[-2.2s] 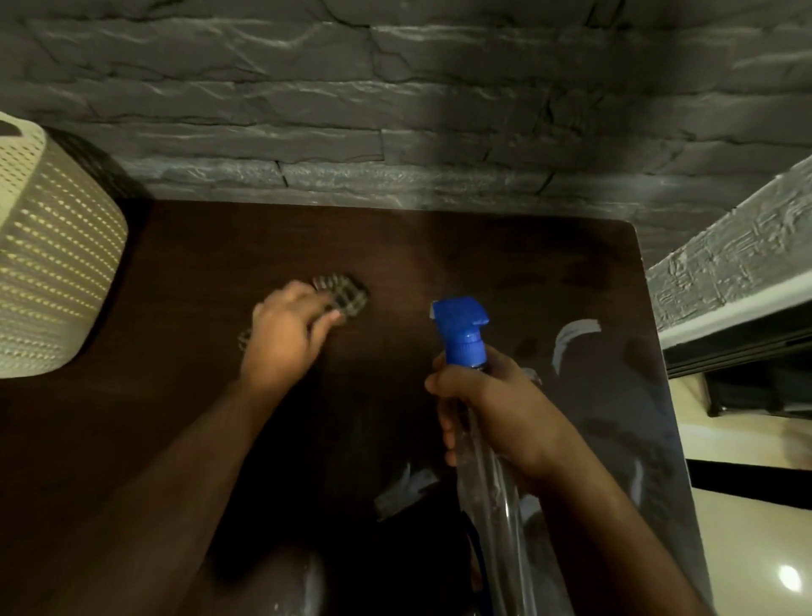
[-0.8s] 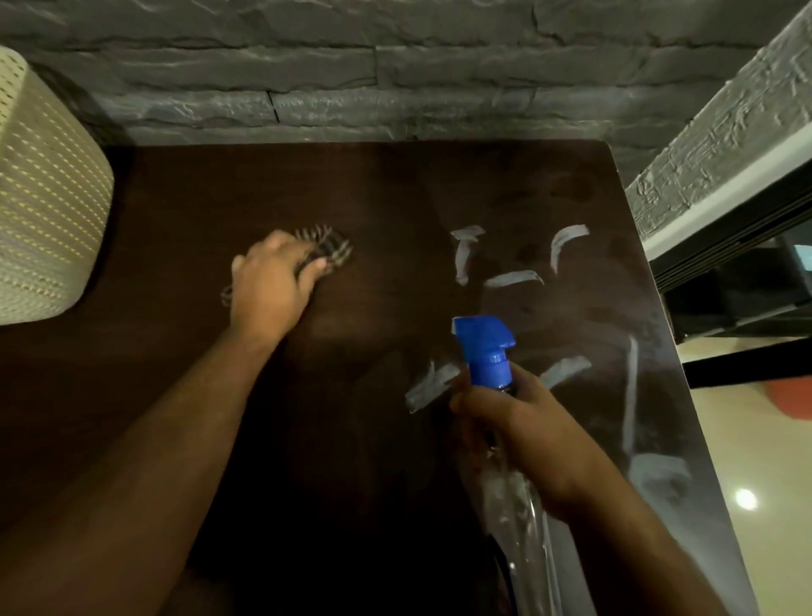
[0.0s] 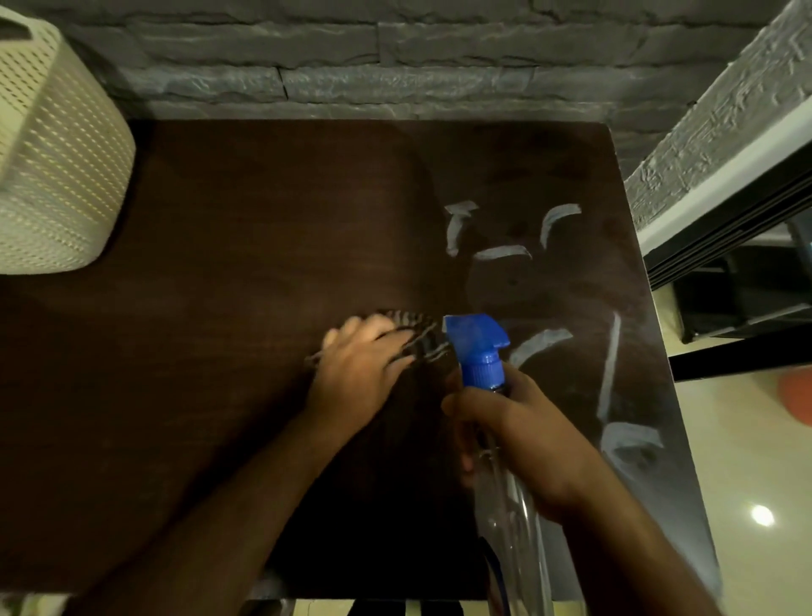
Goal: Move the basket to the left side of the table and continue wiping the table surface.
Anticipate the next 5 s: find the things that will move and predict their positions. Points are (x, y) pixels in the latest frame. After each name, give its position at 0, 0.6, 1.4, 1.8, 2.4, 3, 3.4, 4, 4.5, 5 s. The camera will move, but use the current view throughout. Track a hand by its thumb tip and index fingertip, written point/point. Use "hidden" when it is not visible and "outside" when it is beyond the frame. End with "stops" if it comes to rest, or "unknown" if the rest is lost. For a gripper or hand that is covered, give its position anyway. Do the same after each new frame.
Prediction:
dark checkered cloth: (411, 334) (377, 349) (417, 283) (231, 298) (420, 474) (394, 371) (373, 445) (356, 440) (417, 498) (540, 552)
clear spray bottle with blue nozzle: (500, 472) (535, 485) (555, 556) (526, 596) outside outside outside outside outside outside
left hand: (407, 346)/(404, 329) (376, 373)/(375, 354) (409, 296)/(402, 282) (231, 321)/(217, 307) (412, 499)/(415, 465) (389, 384)/(381, 362) (370, 474)/(363, 444) (346, 467)/(334, 442) (405, 518)/(398, 486) (539, 585)/(535, 544)
right hand: (439, 404)/(442, 387) (471, 407)/(469, 385) (481, 472)/(487, 449) (467, 523)/(464, 484) (454, 581)/(457, 553) outside outside outside outside outside

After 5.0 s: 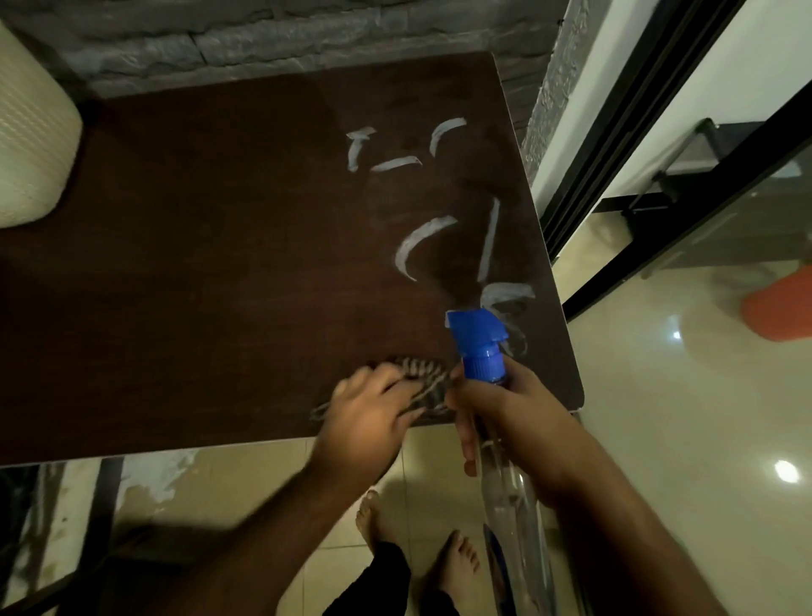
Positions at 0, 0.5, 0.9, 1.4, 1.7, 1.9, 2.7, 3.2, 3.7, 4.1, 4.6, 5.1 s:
dark checkered cloth: (422, 384) (331, 186) (337, 139) (386, 202) (396, 139) (350, 201) (310, 71) (305, 87) (343, 74) (362, 96) (389, 102) (395, 100)
clear spray bottle with blue nozzle: (501, 467) (426, 333) (403, 269) (424, 209) (447, 186) (463, 177) (398, 87) (386, 72) (432, 80) (453, 80) (484, 91) (499, 93)
left hand: (417, 404)/(423, 383) (326, 191)/(318, 181) (334, 142)/(328, 136) (379, 216)/(382, 212) (391, 157)/(386, 154) (344, 206)/(339, 207) (301, 62)/(287, 74) (300, 98)/(293, 102) (339, 77)/(331, 81) (359, 98)/(351, 98) (385, 106)/(377, 104) (388, 100)/(379, 107)
right hand: (442, 398)/(446, 385) (377, 278)/(387, 267) (367, 230)/(377, 225) (384, 172)/(394, 183) (408, 153)/(414, 162) (420, 148)/(422, 159) (357, 37)/(360, 40) (344, 43)/(352, 51) (390, 56)/(402, 69) (421, 57)/(424, 76) (449, 67)/(447, 71) (463, 64)/(463, 62)

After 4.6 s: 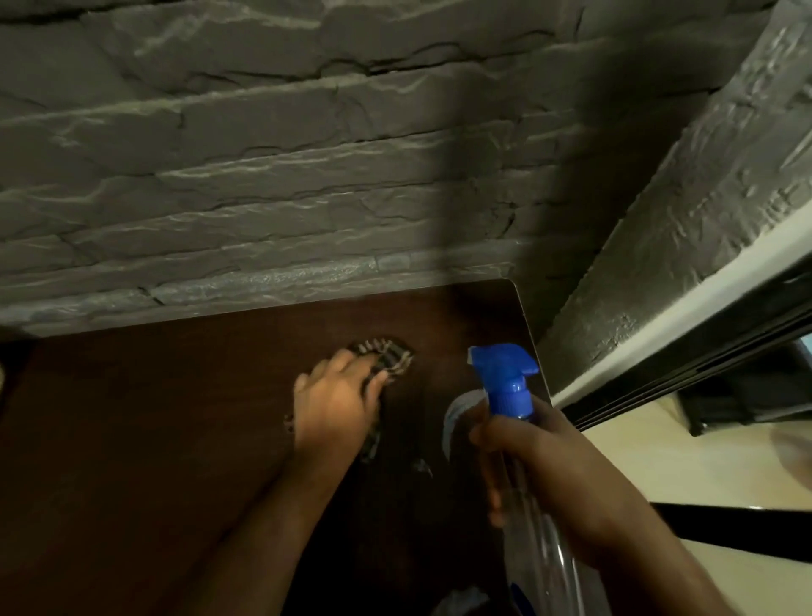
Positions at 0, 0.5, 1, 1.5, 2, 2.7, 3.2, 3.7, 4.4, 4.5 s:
dark checkered cloth: (384, 361) (393, 356) (477, 294) (497, 281) (515, 280) (467, 375) (486, 428) (495, 460) (545, 422) (524, 513)
clear spray bottle with blue nozzle: (528, 498) (551, 496) (580, 481) (601, 492) (614, 511) (597, 564) (577, 615) outside outside outside
left hand: (379, 372)/(369, 358) (384, 366)/(372, 359) (479, 302)/(468, 296) (500, 296)/(489, 290) (513, 287)/(503, 282) (459, 378)/(460, 361) (479, 432)/(487, 413) (475, 461)/(484, 440) (535, 428)/(533, 403) (503, 530)/(508, 505)
right hand: (470, 440)/(466, 428) (490, 431)/(489, 409) (521, 407)/(520, 386) (534, 430)/(534, 408) (548, 450)/(544, 427) (535, 530)/(528, 481) (514, 570)/(509, 515) (517, 580)/(509, 540) outside outside/(541, 608)

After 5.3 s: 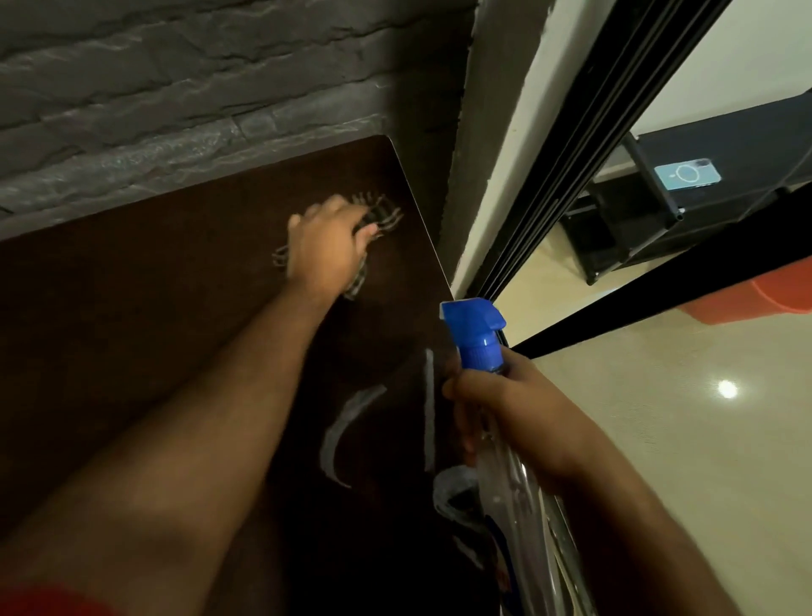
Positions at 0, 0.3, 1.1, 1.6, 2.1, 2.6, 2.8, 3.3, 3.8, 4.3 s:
dark checkered cloth: (372, 217) (368, 347) (344, 314) (368, 342) (294, 318) (324, 325) (422, 278) (393, 321) (354, 313) (349, 432)
clear spray bottle with blue nozzle: (504, 462) (509, 483) outside outside outside (530, 614) (539, 603) outside outside outside
left hand: (376, 228)/(368, 215) (366, 363)/(365, 343) (342, 322)/(338, 302) (365, 366)/(359, 345) (292, 336)/(281, 325) (324, 331)/(309, 319) (426, 283)/(415, 268) (390, 335)/(380, 321) (348, 321)/(336, 310) (344, 456)/(336, 444)
right hand: (439, 392)/(443, 377) (445, 419)/(444, 396) (362, 590)/(375, 548) (370, 613)/(381, 557) (403, 604)/(410, 555) (463, 537)/(467, 505) (474, 528)/(478, 491) (507, 581)/(501, 531) (513, 611)/(526, 579) outside

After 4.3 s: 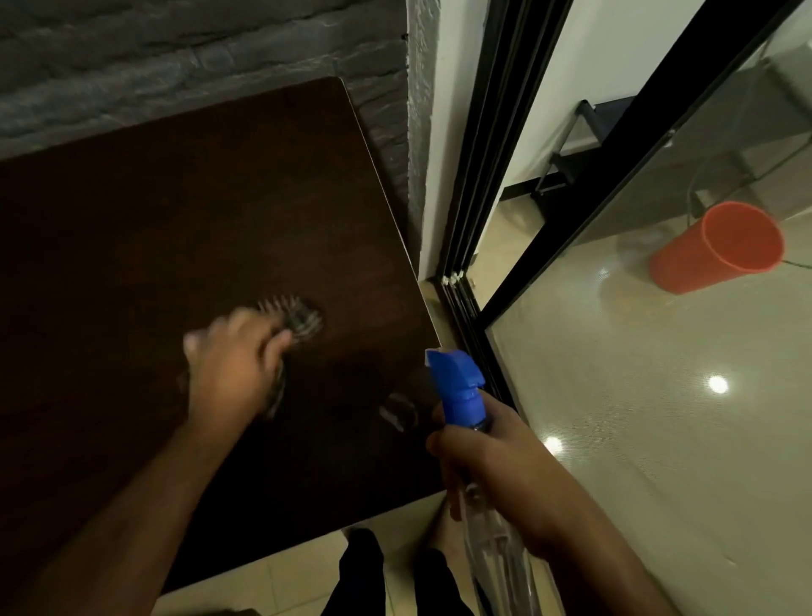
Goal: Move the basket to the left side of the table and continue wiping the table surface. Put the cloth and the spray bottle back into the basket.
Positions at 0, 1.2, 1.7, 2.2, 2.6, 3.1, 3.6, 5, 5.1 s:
dark checkered cloth: (291, 321) (456, 338) (469, 346) (389, 394) (467, 431) (267, 492) (146, 594) outside outside
clear spray bottle with blue nozzle: (483, 498) outside outside outside outside outside (99, 591) outside outside
left hand: (284, 339)/(279, 333) (436, 354)/(431, 338) (466, 375)/(458, 354) (388, 401)/(386, 379) (477, 468)/(471, 447) (249, 498)/(245, 471) outside/(118, 610) outside outside
right hand: (425, 444)/(432, 419) (406, 570)/(418, 531) (470, 585)/(477, 552) (489, 607)/(489, 568) (488, 588)/(495, 570) (324, 601)/(339, 540) outside outside outside

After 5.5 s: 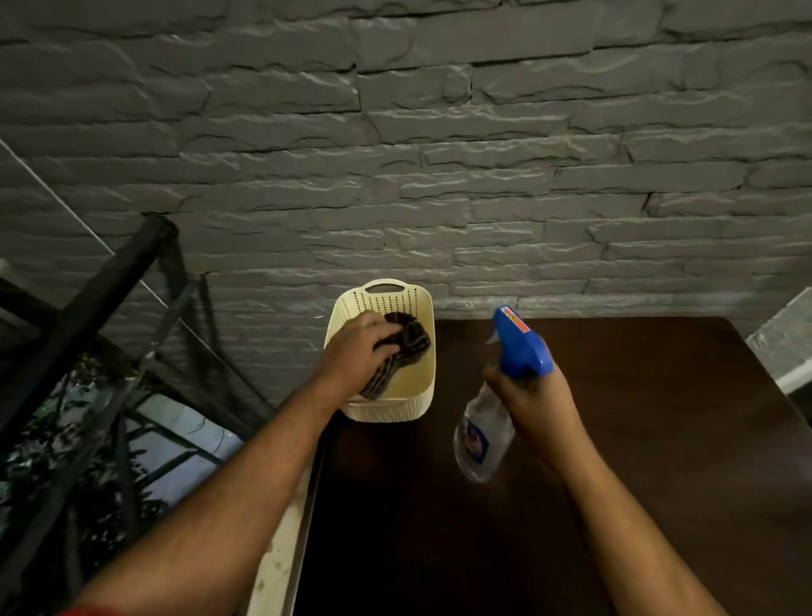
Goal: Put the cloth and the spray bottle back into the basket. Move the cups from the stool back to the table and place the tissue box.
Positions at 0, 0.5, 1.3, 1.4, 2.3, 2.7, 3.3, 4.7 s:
dark checkered cloth: (402, 344) (403, 386) (399, 393) (399, 393) (410, 392) (410, 392) hidden hidden
clear spray bottle with blue nozzle: (496, 401) (434, 291) (388, 305) (392, 309) (390, 313) (390, 313) (390, 313) hidden
left hand: (392, 345)/(398, 325) (393, 387)/(403, 376) (393, 369)/(397, 361) (390, 369)/(396, 362) (400, 365)/(404, 357) (418, 361)/(420, 352) (465, 557)/(449, 532) outside
right hand: (484, 370)/(500, 340) (414, 263)/(427, 226) (379, 287)/(384, 274) (380, 293)/(383, 279) (408, 310)/(412, 284) (442, 351)/(443, 334) (500, 516)/(492, 500) outside

